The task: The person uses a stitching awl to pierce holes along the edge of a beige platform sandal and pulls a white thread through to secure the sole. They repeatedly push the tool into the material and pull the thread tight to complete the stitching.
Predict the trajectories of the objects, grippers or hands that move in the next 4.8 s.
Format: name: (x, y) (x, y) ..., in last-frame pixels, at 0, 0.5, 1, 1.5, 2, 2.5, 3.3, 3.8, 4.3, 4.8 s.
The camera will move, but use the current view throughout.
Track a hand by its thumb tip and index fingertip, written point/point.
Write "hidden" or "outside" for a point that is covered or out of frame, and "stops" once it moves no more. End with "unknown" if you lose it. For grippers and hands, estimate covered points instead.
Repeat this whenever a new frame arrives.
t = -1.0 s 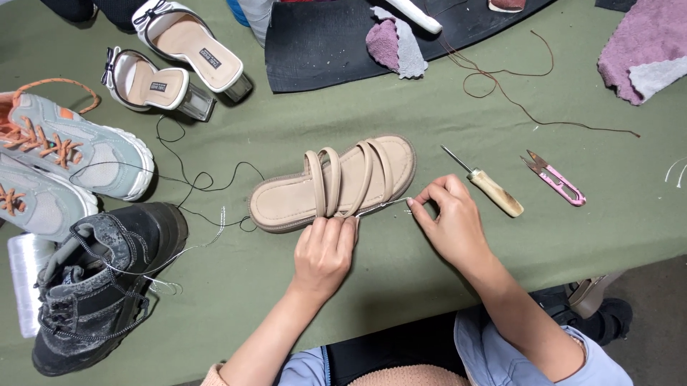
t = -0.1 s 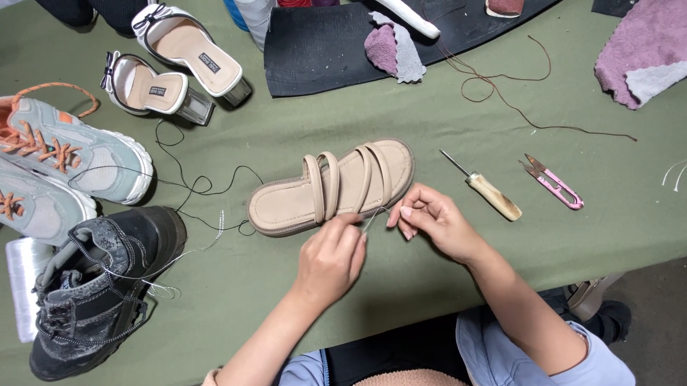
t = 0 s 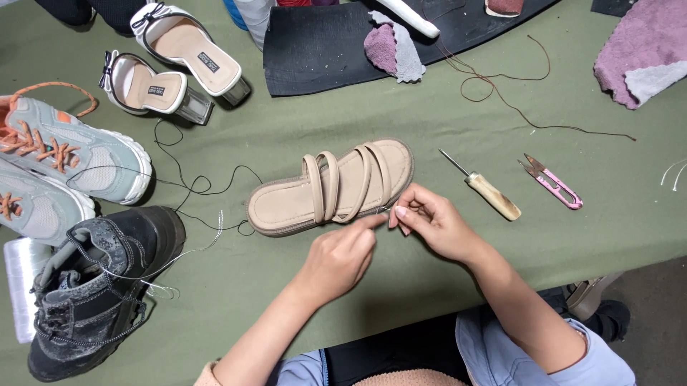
white stitching thread: (384, 210) (387, 206) (386, 205) (383, 207) (378, 206) (381, 207) (389, 222) (392, 230) (390, 215) (386, 214)
left hand: (375, 236)/(366, 245) (368, 215)/(366, 223) (365, 210)/(361, 220) (361, 207)/(352, 216) (362, 207)/(353, 218) (363, 207)/(357, 213) (380, 236)/(371, 224) (362, 243)/(362, 241) (374, 224)/(381, 233) (374, 227)/(371, 253)
right hand: (397, 210)/(398, 216) (395, 207)/(396, 214) (396, 206)/(397, 213) (396, 208)/(398, 216) (391, 205)/(394, 215) (397, 208)/(401, 216) (406, 215)/(400, 205) (392, 222)/(382, 231) (419, 215)/(407, 229) (418, 205)/(413, 227)

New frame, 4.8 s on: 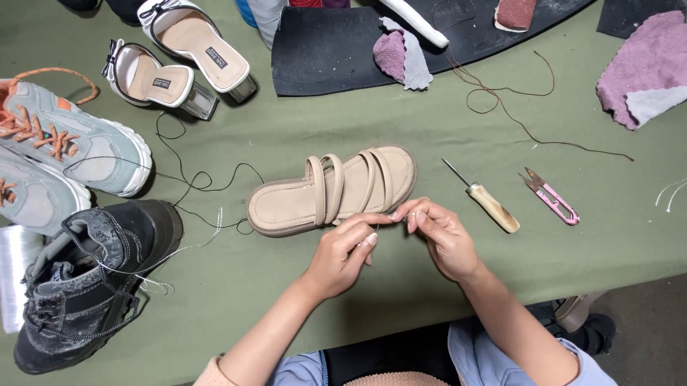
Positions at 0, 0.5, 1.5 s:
left hand: (376, 232)/(371, 258) (366, 233)/(364, 242) (363, 217)/(359, 234)
right hand: (419, 212)/(413, 233) (402, 215)/(408, 232) (396, 225)/(400, 240)

